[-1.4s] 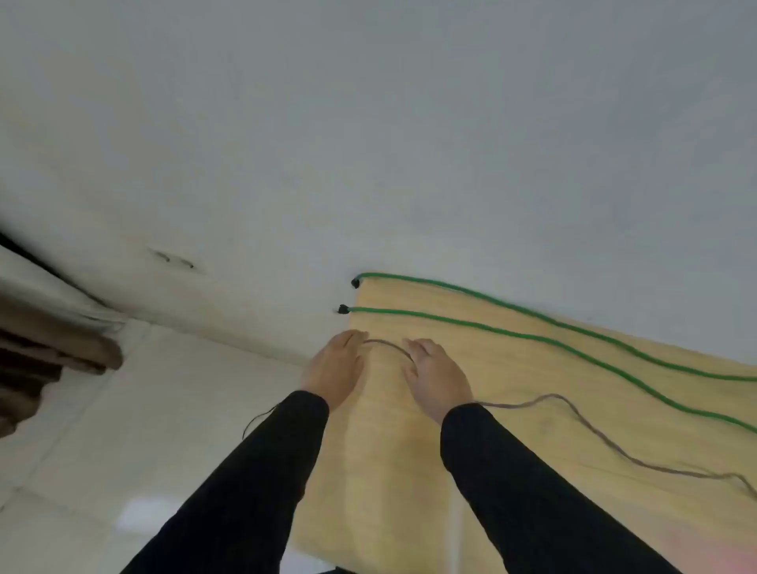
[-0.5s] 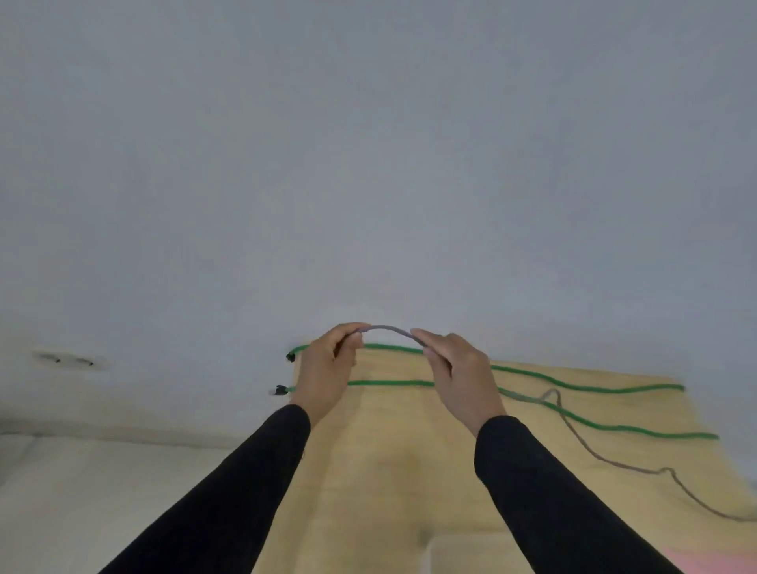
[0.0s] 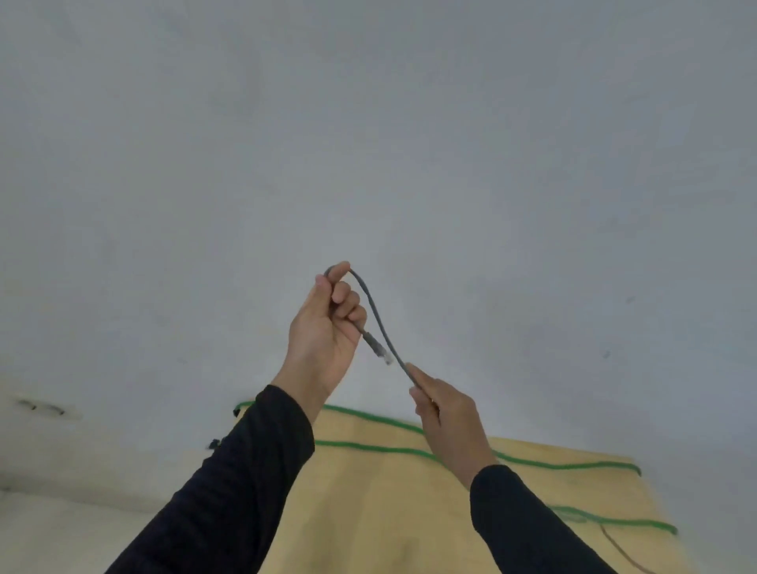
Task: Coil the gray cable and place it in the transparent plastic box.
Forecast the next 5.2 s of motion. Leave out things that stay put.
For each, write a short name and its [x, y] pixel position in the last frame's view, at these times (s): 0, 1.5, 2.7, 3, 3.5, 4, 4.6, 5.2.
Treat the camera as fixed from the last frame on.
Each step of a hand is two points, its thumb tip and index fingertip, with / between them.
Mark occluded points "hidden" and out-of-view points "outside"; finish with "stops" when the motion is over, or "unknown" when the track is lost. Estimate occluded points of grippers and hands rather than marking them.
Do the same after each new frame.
gray ethernet cable: [381, 325] [472, 344] [461, 222] [416, 238] [466, 240] [459, 283] [500, 320] [413, 264]
left hand: [324, 273]/[350, 267] [467, 328]/[510, 333] [405, 186]/[468, 167] [429, 251]/[445, 242] [450, 219]/[524, 224] [469, 288]/[480, 317] [446, 256]/[495, 298] [343, 218]/[365, 245]
right hand: [414, 387]/[402, 361] [489, 292]/[484, 279] [478, 299]/[458, 277] [445, 312]/[432, 312] [506, 254]/[480, 266] [461, 316]/[459, 322] [519, 262]/[482, 275] [502, 301]/[476, 288]

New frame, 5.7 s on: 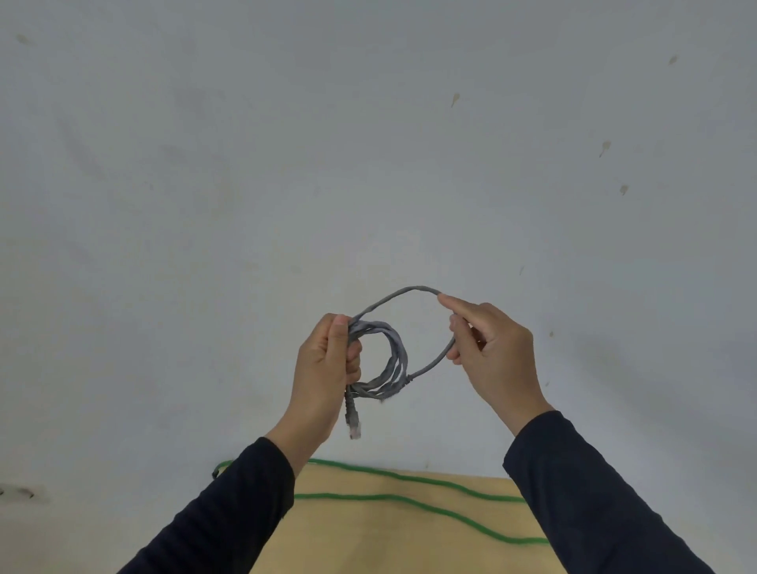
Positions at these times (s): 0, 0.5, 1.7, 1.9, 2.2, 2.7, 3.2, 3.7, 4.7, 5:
gray ethernet cable: [394, 353] [407, 361] [365, 321] [333, 334] [382, 349] [388, 348] [381, 353] [375, 363] [306, 394] [290, 395]
left hand: [341, 316]/[357, 340] [361, 324]/[382, 337] [324, 308]/[346, 310] [286, 305]/[308, 306] [331, 302]/[356, 310] [349, 308]/[376, 314] [356, 319]/[381, 327] [341, 323]/[369, 329] [285, 358]/[312, 383] [271, 357]/[307, 375]
right hand: [458, 319]/[439, 296] [481, 313]/[460, 296] [365, 372]/[357, 377] [417, 344]/[402, 351] [427, 341]/[406, 341] [420, 321]/[401, 313] [385, 352]/[376, 341] [377, 349]/[390, 305] [317, 381]/[307, 350] [287, 397]/[276, 379]

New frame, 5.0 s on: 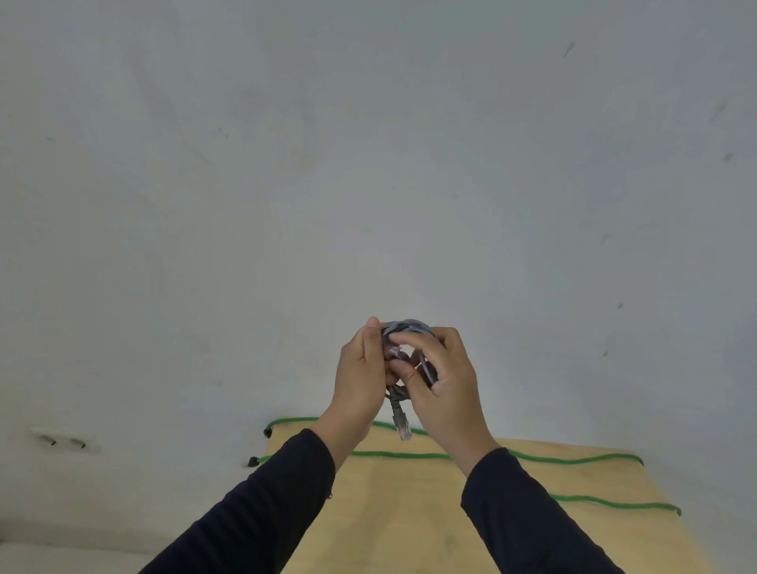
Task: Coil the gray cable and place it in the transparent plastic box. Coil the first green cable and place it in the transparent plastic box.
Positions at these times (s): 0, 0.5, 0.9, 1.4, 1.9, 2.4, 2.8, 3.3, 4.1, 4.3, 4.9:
gray ethernet cable: [406, 355] [409, 381] [412, 424] outside outside outside outside outside hidden hidden hidden
green ethernet cable: [440, 457] [440, 457] [440, 457] [440, 457] [440, 457] [440, 457] [440, 457] [440, 457] [439, 455] [444, 457] [426, 315]
left hand: [373, 318]/[405, 337] [375, 333]/[397, 359] [375, 381]/[397, 400] [417, 565]/outside outside outside outside [362, 536]/[364, 531] [289, 483]/[304, 454] [295, 435]/[306, 422] [387, 321]/[399, 323]
right hand: [395, 357]/[388, 340] [432, 321]/[435, 319] [432, 393]/[434, 375] outside/[476, 567] outside outside outside [407, 564]/[406, 533] [356, 477]/[343, 451] [352, 454]/[337, 429] [455, 340]/[446, 316]

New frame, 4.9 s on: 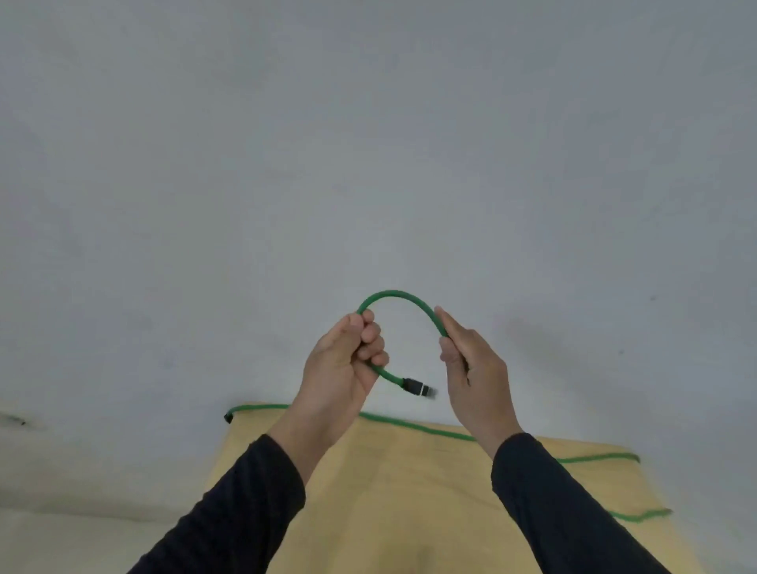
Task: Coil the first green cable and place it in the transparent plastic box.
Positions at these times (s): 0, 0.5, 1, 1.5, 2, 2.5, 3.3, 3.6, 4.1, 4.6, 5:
green ethernet cable: [414, 299] [537, 398] [635, 315] [603, 372] [511, 250] [663, 427] [566, 363] [590, 367] [579, 370] [569, 350] [550, 364]
left hand: [359, 315]/[374, 320] [497, 315]/[512, 289] [582, 251]/[668, 250] [575, 357]/[600, 358] [487, 172]/[547, 151] [640, 385]/[631, 428] [491, 274]/[542, 288] [544, 298]/[580, 304] [544, 308]/[574, 306] [515, 294]/[548, 279] [496, 315]/[516, 297]
right hand: [447, 340]/[437, 308] [569, 431]/[528, 399] [609, 281]/[581, 260] [604, 339]/[583, 316] [539, 368]/[503, 342] [658, 390]/[620, 324] [617, 333]/[607, 293] [652, 292]/[651, 266] [625, 294]/[617, 265] [586, 311]/[572, 285] [574, 347]/[574, 293]

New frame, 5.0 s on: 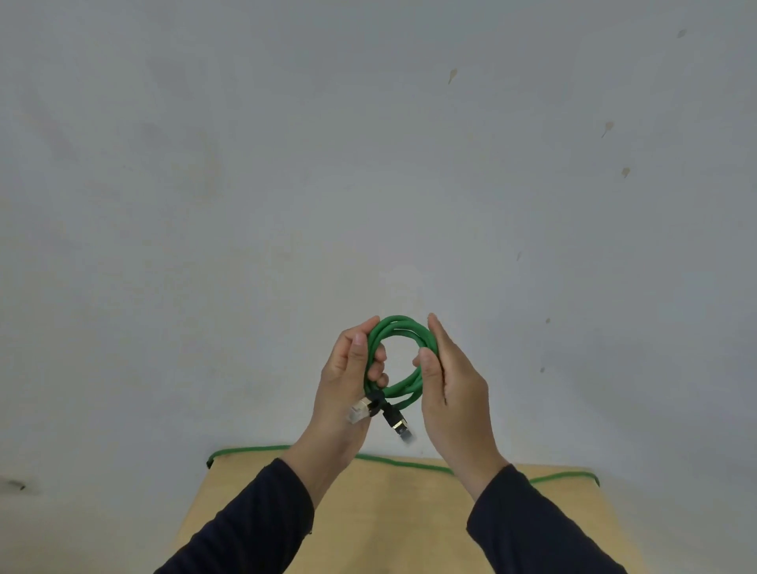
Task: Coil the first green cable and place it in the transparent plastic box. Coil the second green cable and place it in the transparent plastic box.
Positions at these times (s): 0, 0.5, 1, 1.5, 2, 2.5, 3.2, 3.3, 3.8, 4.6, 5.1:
green ethernet cable: [399, 361] outside outside outside outside outside outside hidden hidden hidden hidden
green ethernet cable: [405, 464] [405, 464] [405, 464] [405, 464] [405, 464] [405, 464] [405, 464] [405, 464] [389, 463] [344, 352] [381, 377]
left hand: [364, 331]/[384, 320] [380, 539]/[394, 529] outside outside outside outside [238, 497]/[241, 478] [225, 475]/[229, 456] [225, 469]/[234, 456] [278, 379]/[293, 388] [326, 270]/[351, 275]
right hand: [423, 351]/[427, 314] [434, 557]/[427, 514] outside outside outside outside [305, 516]/[306, 481] [287, 497]/[289, 463] [281, 472]/[277, 448] [338, 346]/[329, 333] [396, 400]/[383, 369]

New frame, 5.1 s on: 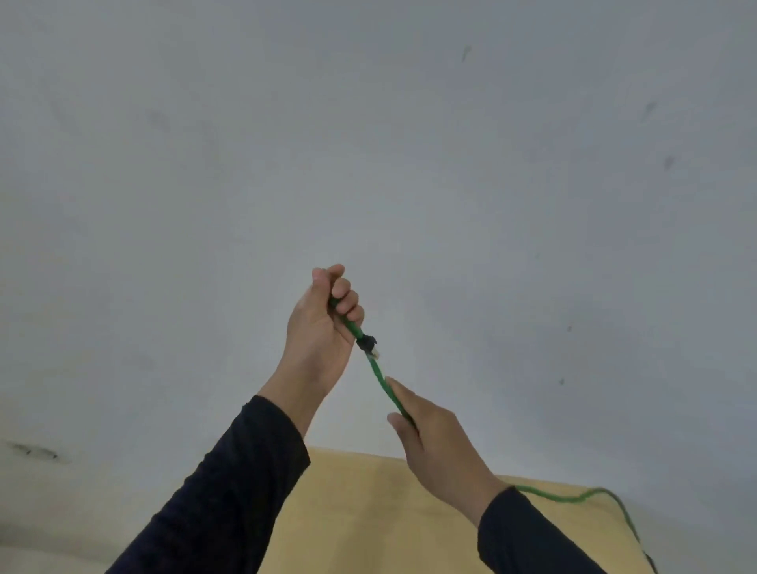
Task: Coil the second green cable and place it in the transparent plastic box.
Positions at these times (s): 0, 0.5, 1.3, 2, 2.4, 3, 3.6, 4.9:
green ethernet cable: [381, 379] [373, 338] [416, 310] [394, 343] [330, 286] [388, 345] [376, 361] [388, 362]
left hand: [318, 265]/[343, 272] [361, 266]/[391, 273] [361, 251]/[390, 269] [357, 336]/[420, 369] [277, 213]/[334, 208] [376, 317]/[366, 382] [342, 308]/[369, 326] [346, 324]/[369, 330]
right hand: [388, 406]/[377, 372] [385, 372]/[360, 368] [412, 290]/[389, 290] [401, 305]/[393, 301] [370, 359]/[349, 348] [367, 346]/[354, 308] [408, 329]/[384, 316] [398, 351]/[399, 313]

